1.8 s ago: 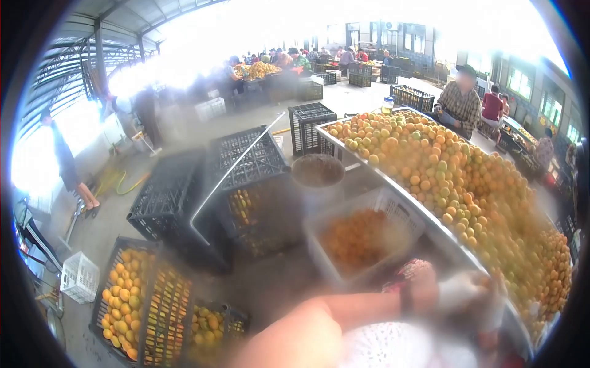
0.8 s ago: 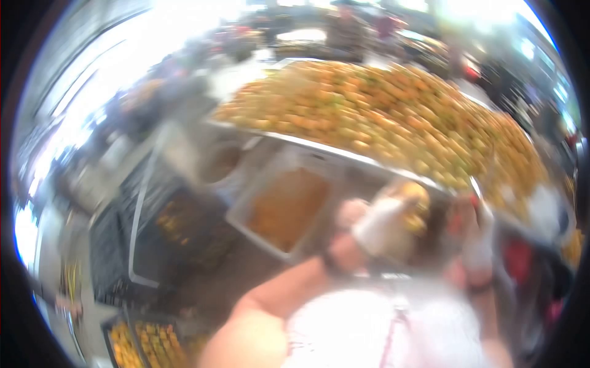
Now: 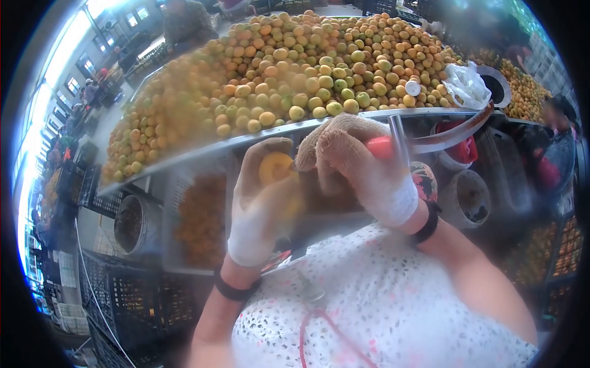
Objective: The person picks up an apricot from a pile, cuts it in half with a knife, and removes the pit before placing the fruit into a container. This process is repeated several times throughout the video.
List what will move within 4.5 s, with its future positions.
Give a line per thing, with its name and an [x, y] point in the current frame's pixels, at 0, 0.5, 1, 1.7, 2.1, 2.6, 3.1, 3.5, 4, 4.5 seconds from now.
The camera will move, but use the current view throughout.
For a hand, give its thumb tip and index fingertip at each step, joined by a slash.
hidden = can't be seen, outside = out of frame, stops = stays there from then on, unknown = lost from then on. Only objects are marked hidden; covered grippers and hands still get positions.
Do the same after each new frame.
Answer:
red-handled curved knife: [415, 145] [395, 147] [365, 151] [393, 135] [386, 155] [375, 141] [382, 132] [392, 198] [405, 130] [395, 205]
yellow-orange apricot: [277, 171] [271, 174] [261, 179] [249, 184] [251, 182] [249, 184] [247, 185] [258, 180] [262, 182] [273, 179]
left hand: [291, 184]/[282, 144] [283, 190]/[279, 152] [257, 192]/[236, 141] [262, 195]/[255, 155] [267, 193]/[261, 160] [270, 200]/[267, 159] [261, 197]/[260, 162] [271, 191]/[267, 155] [266, 197]/[275, 160] [284, 191]/[281, 155]
right hand: [318, 143]/[314, 152] [371, 142]/[351, 166] [318, 154]/[302, 171] [306, 147]/[298, 163] [318, 164]/[283, 155] [340, 165]/[303, 157] [301, 139]/[291, 158] [287, 176]/[289, 179] [313, 130]/[310, 161] [301, 185]/[305, 190]

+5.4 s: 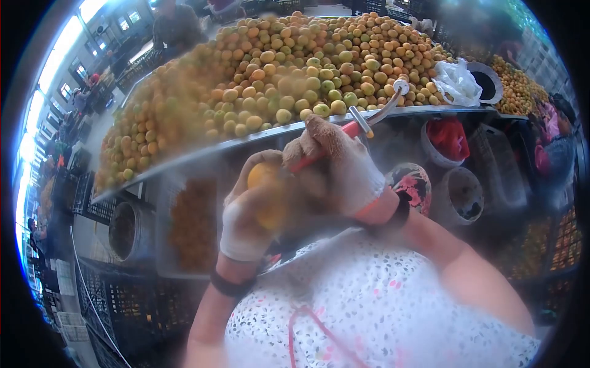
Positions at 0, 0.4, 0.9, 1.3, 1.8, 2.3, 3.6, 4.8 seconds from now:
red-handled curved knife: [360, 126] [373, 107] [351, 108] [357, 106] [369, 104] [379, 103] [306, 149] [319, 154]
yellow-orange apricot: [264, 178] [281, 175] [301, 172] [301, 171] [308, 181] [307, 170] [293, 151] [242, 144]
left hand: [267, 184]/[276, 156] [303, 188]/[296, 156] [307, 180]/[288, 130] [310, 167]/[302, 143] [287, 154]/[330, 159] [328, 191]/[322, 145] [293, 156]/[297, 139] [220, 125]/[244, 119]
right hand: [315, 117]/[310, 148] [346, 89]/[347, 131] [324, 94]/[343, 126] [336, 94]/[353, 127] [339, 94]/[356, 126] [343, 89]/[355, 127] [301, 175]/[304, 150] [324, 169]/[331, 163]

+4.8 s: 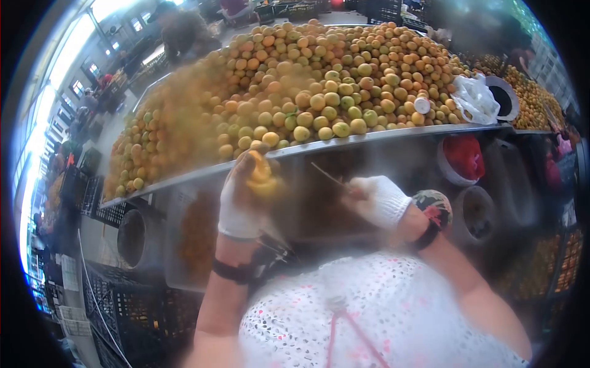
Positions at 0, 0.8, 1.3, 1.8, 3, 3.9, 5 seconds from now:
red-handled curved knife: [341, 184] [331, 172] [327, 153] [305, 147] [287, 182] [298, 189] [306, 183]
orange apricot: hidden hidden hidden [275, 151] [267, 190] [260, 182] [280, 166]
left hand: [237, 155]/[263, 146] [218, 110]/[219, 96] [224, 100]/[226, 99] [262, 155]/[274, 136] [271, 211]/[269, 164] [271, 199]/[266, 156] [263, 158]/[283, 149]
right hand: [346, 200]/[353, 193] [339, 182]/[343, 173] [332, 163]/[334, 158] [309, 165]/[311, 168] [301, 190]/[289, 215] [309, 215]/[311, 213] [309, 202]/[319, 194]

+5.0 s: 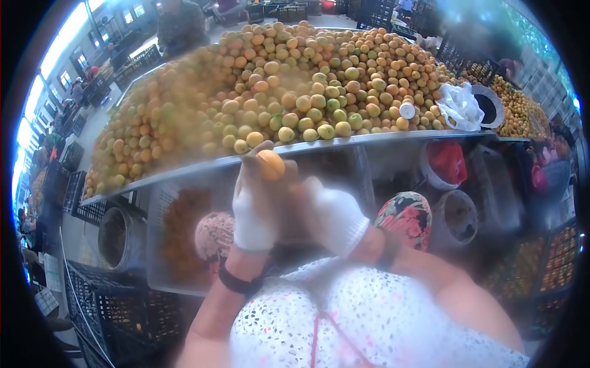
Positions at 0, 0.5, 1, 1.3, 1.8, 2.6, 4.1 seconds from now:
red-handled curved knife: [293, 184] [300, 174] [296, 173] [306, 179] [326, 155] [327, 167] [298, 187]
orange apricot: [269, 166] [280, 164] [284, 160] [266, 156] [316, 176] [313, 179] hidden
left hand: [252, 157]/[272, 149] [265, 162]/[290, 153] [273, 157]/[296, 163] [261, 153]/[286, 161] [296, 182]/[322, 172] [303, 183]/[315, 170] [294, 191]/[309, 187]
right hand: [296, 202]/[306, 195] [305, 201]/[309, 187] [302, 196]/[309, 187] [309, 191]/[316, 183] [327, 176]/[320, 166] [316, 185]/[315, 176] [306, 209]/[318, 192]

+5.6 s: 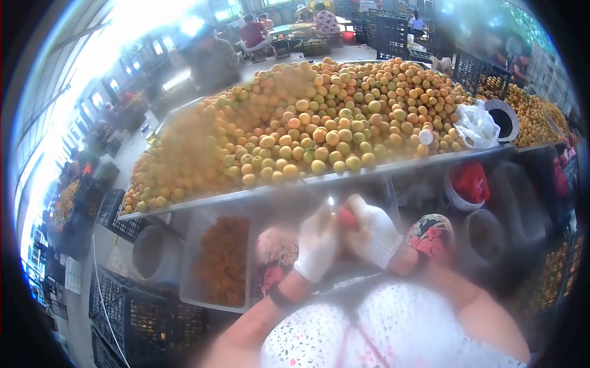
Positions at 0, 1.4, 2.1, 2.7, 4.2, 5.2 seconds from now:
red-handled curved knife: [336, 208] [363, 190] [366, 175] [368, 171] [378, 170] [359, 171]
orange apricot: [333, 217] [204, 237] hidden hidden hidden hidden
left hand: [334, 217]/[341, 213] [201, 229]/[202, 230] [297, 122]/[300, 109] [305, 117]/[313, 118] [316, 123]/[313, 114] [350, 188]/[350, 166]
right hand: [341, 223]/[347, 213] [367, 207]/[369, 202] [367, 184]/[367, 182] [369, 182]/[368, 181] [378, 179]/[378, 181] [364, 184]/[369, 190]

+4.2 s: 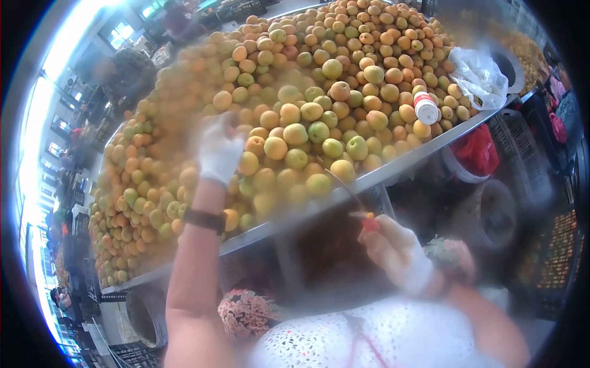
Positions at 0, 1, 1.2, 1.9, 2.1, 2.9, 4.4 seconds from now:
red-handled curved knife: [365, 213] [328, 294] [323, 322] [343, 337] [349, 338] [330, 326] [338, 305]
orange apricot: hidden [308, 309] [301, 338] outside [327, 366] [290, 345] [320, 319]
left hand: [240, 133]/[233, 119] [315, 338]/[309, 274] [312, 365]/[305, 301] outside/[331, 354] outside/[331, 354] [295, 366]/[280, 310] [308, 343]/[324, 295]
right hand: [367, 236]/[367, 235] [343, 320]/[354, 309] [338, 347]/[350, 333] [347, 358]/[360, 343] [349, 357]/[359, 343] [341, 349]/[345, 340] [340, 323]/[352, 313]

